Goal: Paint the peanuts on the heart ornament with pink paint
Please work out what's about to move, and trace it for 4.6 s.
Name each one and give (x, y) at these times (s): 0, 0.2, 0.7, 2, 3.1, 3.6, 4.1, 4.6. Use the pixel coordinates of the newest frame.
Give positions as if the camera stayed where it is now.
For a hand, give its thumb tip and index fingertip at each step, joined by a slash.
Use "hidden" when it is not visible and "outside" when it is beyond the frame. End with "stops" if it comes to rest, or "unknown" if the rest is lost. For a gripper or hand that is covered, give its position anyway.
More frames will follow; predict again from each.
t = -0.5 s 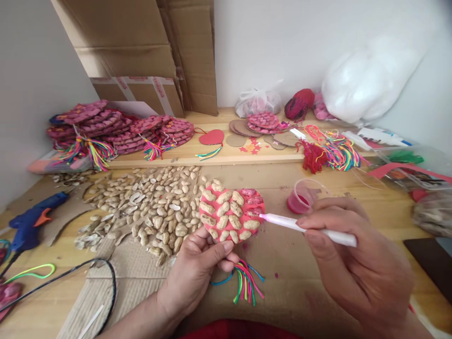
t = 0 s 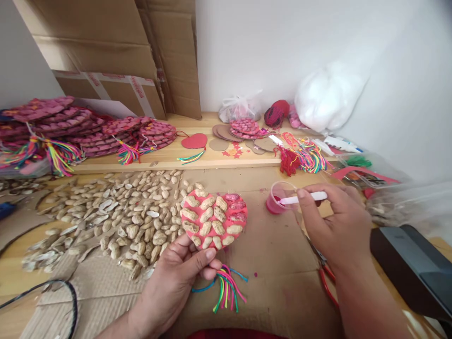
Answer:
red heart ornament with peanut shells and tassel: (214, 218) (218, 219) (237, 216) (232, 205) stops
white paint brush pen with pink tip: (302, 199) (299, 196) (296, 196) (285, 217) (282, 216) (284, 218) (276, 217) (278, 216)
left hand: (221, 249)/(212, 242) (224, 250)/(216, 243) (249, 246)/(241, 235) (243, 230)/(236, 224) (242, 228)/(234, 221) (240, 226)/(233, 221) stops
right hand: (303, 192)/(305, 194) (296, 191)/(299, 193) (295, 191)/(295, 193) (283, 218)/(282, 213) (281, 218)/(280, 213) (279, 218)/(278, 214) stops

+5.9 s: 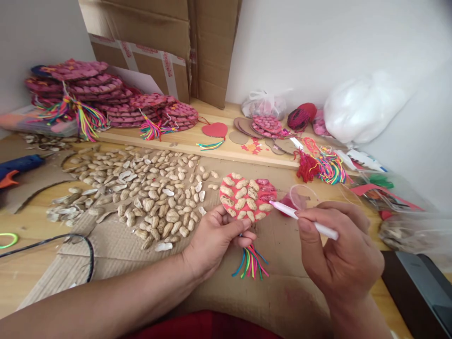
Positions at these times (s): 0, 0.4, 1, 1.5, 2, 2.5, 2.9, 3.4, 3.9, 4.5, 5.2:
white paint brush pen with pink tip: (304, 218) (305, 218) (304, 219) (307, 219) (330, 204) (312, 201) (307, 201) (316, 201) (326, 205) (318, 219) (308, 217)
right hand: (298, 218)/(298, 215) (300, 220)/(300, 215) (300, 219)/(300, 216) (299, 219)/(300, 216) (328, 200)/(332, 199) (311, 196)/(311, 195) (308, 195)/(309, 196) (316, 194)/(318, 195) (331, 199)/(331, 199) (319, 217)/(318, 215) (305, 216)/(306, 215)

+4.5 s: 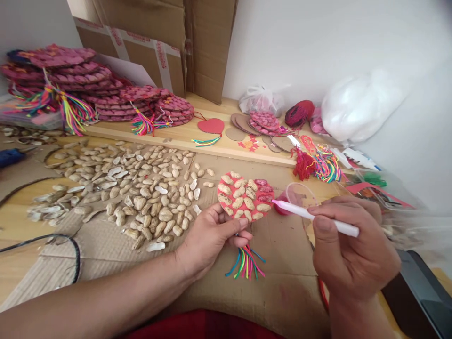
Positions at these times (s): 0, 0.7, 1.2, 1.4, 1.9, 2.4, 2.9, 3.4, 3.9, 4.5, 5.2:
white paint brush pen with pink tip: (315, 218) (305, 216) (308, 216) (305, 216) (308, 212) (304, 214) (306, 214) (303, 215) (307, 217) (308, 218) (310, 216)
right hand: (316, 216)/(315, 214) (302, 215)/(303, 213) (304, 216)/(305, 212) (304, 215)/(306, 213) (306, 213)/(308, 210) (303, 214)/(305, 212) (306, 214)/(307, 211) (303, 216)/(304, 213) (306, 216)/(307, 215) (305, 217)/(307, 215) (308, 216)/(311, 213)

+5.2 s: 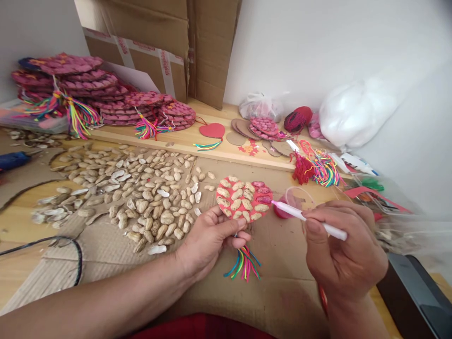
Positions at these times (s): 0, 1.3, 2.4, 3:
white paint brush pen with pink tip: (309, 219) (323, 217) (332, 216) (331, 218)
right hand: (306, 220)/(309, 217) (332, 217)/(329, 214) (343, 216)/(336, 214) (342, 217)/(335, 216)

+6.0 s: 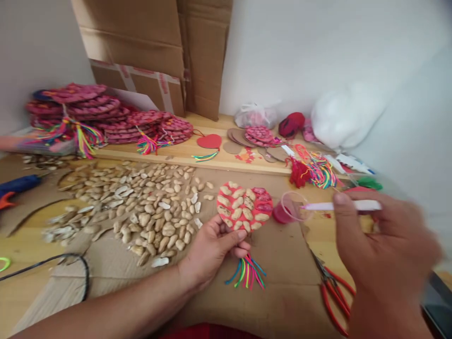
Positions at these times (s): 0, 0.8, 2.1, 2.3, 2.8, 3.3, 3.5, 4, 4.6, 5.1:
white paint brush pen with pink tip: (341, 206) (303, 208) (339, 209) (301, 221) (285, 223) stops
right hand: (328, 199)/(336, 200) (299, 197)/(308, 209) (332, 206)/(330, 202) (300, 219)/(299, 217) (279, 222)/(279, 219) stops

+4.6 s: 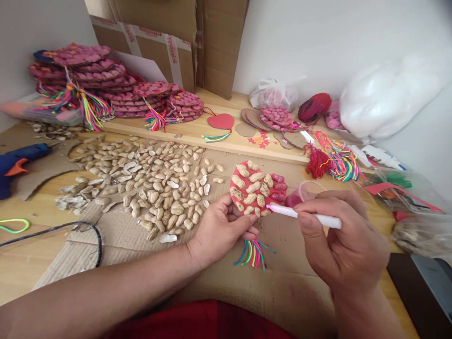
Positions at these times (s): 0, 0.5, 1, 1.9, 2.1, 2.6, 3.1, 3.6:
red heart ornament with peanut shells and tassel: (257, 188) (256, 187) (254, 187) (252, 187) (252, 186) stops
left hand: (262, 215)/(251, 207) (263, 214)/(251, 207) (263, 212)/(250, 206) (261, 208)/(251, 204) (261, 209)/(250, 204) (259, 207)/(249, 202) (253, 206)/(249, 203) (251, 207)/(248, 204)

